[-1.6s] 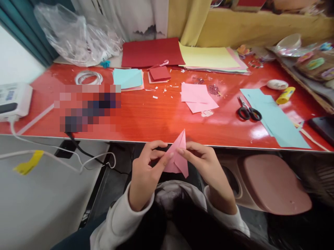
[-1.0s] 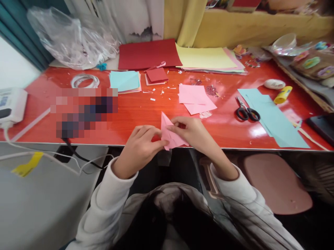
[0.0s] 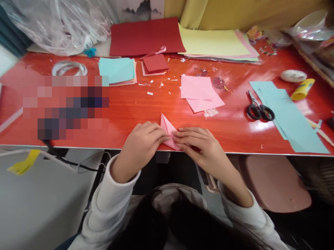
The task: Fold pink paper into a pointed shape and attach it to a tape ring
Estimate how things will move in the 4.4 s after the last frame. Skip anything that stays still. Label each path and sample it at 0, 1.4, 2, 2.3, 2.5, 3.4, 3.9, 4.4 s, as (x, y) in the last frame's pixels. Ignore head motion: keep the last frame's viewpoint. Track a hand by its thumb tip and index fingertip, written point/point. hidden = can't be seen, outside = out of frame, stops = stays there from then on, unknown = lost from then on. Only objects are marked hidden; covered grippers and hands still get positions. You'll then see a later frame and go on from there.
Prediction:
folded pink paper: (170, 134) (169, 132) (170, 135) (169, 135) (169, 134) (166, 129) (165, 127) (164, 127)
left hand: (168, 137)/(167, 139) (165, 139)/(164, 138) (166, 160)/(171, 144) (163, 157)/(172, 145) (161, 159)/(174, 148) (157, 151)/(164, 132) (156, 149)/(168, 139) (155, 151)/(167, 144)
right hand: (180, 144)/(171, 141) (174, 147)/(167, 139) (187, 153)/(173, 137) (193, 156)/(178, 145) (196, 152)/(179, 146) (186, 136)/(172, 133) (179, 133)/(171, 139) (170, 129)/(172, 131)

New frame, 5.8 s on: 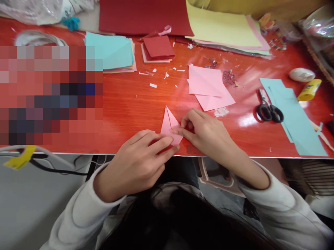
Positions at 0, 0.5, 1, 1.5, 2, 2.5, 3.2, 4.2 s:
folded pink paper: (170, 128) (170, 127) (170, 127) (169, 128) (171, 128) (172, 136) (185, 147) (184, 148)
left hand: (163, 157)/(179, 146) (163, 157)/(177, 146) (160, 154)/(178, 140) (159, 157)/(175, 148) (163, 159)/(179, 150) (171, 131)/(173, 124) (178, 141)/(181, 131) (173, 146)/(180, 136)
right hand: (173, 126)/(184, 127) (190, 144)/(183, 134) (187, 143)/(180, 139) (193, 142)/(182, 132) (191, 140)/(186, 143) (180, 139)/(178, 121) (190, 140)/(183, 128) (186, 139)/(176, 137)

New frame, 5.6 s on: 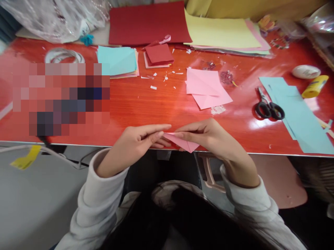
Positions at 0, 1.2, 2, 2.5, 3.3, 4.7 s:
folded pink paper: (184, 142) (183, 141) (180, 144) (178, 140) (178, 140) (174, 140)
left hand: (167, 133)/(174, 130) (172, 129)/(164, 141) (172, 134)/(167, 142) (162, 119)/(164, 125) (162, 120)/(161, 130) (173, 148)/(173, 140)
right hand: (175, 136)/(168, 135) (180, 133)/(172, 137) (178, 138)/(173, 142) (181, 140)/(174, 139) (182, 140)/(175, 139) (187, 140)/(187, 138)

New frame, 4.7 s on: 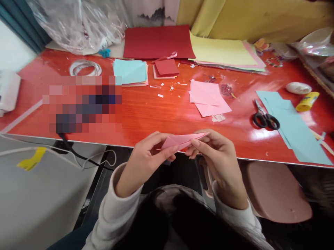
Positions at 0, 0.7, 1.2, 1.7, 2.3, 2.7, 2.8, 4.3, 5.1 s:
folded pink paper: (180, 142) (177, 148) (171, 149) (176, 152) (171, 142) (173, 140) (174, 139) (179, 139) (179, 143)
left hand: (179, 148)/(179, 141) (179, 149)/(182, 146) (175, 149)/(176, 142) (170, 146)/(174, 147) (178, 139)/(173, 134) (179, 142)/(174, 136) (182, 144)/(176, 137) (184, 150)/(181, 151) (181, 145)/(180, 158)
right hand: (192, 142)/(191, 140) (190, 145)/(187, 142) (179, 147)/(175, 150) (182, 152)/(178, 161) (179, 149)/(172, 155) (180, 154)/(173, 159) (180, 156)/(176, 162) (184, 163)/(180, 171) (183, 160)/(177, 167)

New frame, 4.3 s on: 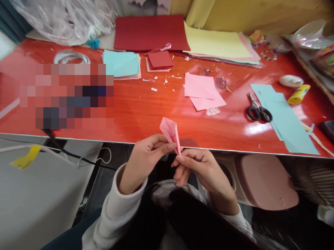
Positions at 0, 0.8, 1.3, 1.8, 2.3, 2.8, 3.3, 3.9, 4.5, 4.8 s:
folded pink paper: (171, 133) (172, 137) (167, 145) (174, 153) (188, 171) (145, 162) (187, 152) (191, 163) (187, 159) (185, 160)
left hand: (177, 144)/(174, 145) (173, 139)/(173, 152) (180, 145)/(178, 156) (179, 142)/(181, 155) (193, 162)/(201, 174) (141, 157)/(147, 157) (183, 164)/(186, 167) (187, 172)/(195, 167) (184, 168)/(188, 165) (186, 171)/(186, 170)
right hand: (176, 157)/(173, 165) (175, 154)/(170, 162) (174, 165)/(171, 170) (182, 172)/(175, 177) (202, 191)/(197, 199) (210, 186)/(198, 175) (200, 147)/(191, 151) (197, 161)/(189, 171) (190, 170)/(177, 158) (188, 171)/(175, 163)

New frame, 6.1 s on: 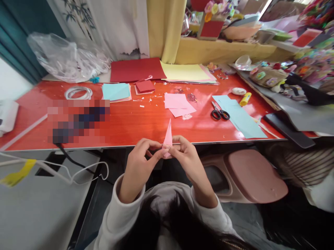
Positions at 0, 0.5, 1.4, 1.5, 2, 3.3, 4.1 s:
folded pink paper: (168, 142) (168, 141) (159, 149) (159, 149) (158, 159) (172, 167) (168, 168)
left hand: (166, 149)/(162, 150) (161, 146)/(162, 152) (160, 145)/(159, 153) (160, 146)/(160, 147) (157, 145)/(156, 147) (157, 151)/(157, 155) (155, 154)/(155, 161)
right hand: (165, 147)/(165, 145) (165, 145)/(167, 151) (156, 157)/(155, 163) (156, 156)/(155, 165) (156, 163)/(156, 172) (171, 171)/(173, 175) (167, 170)/(172, 178)

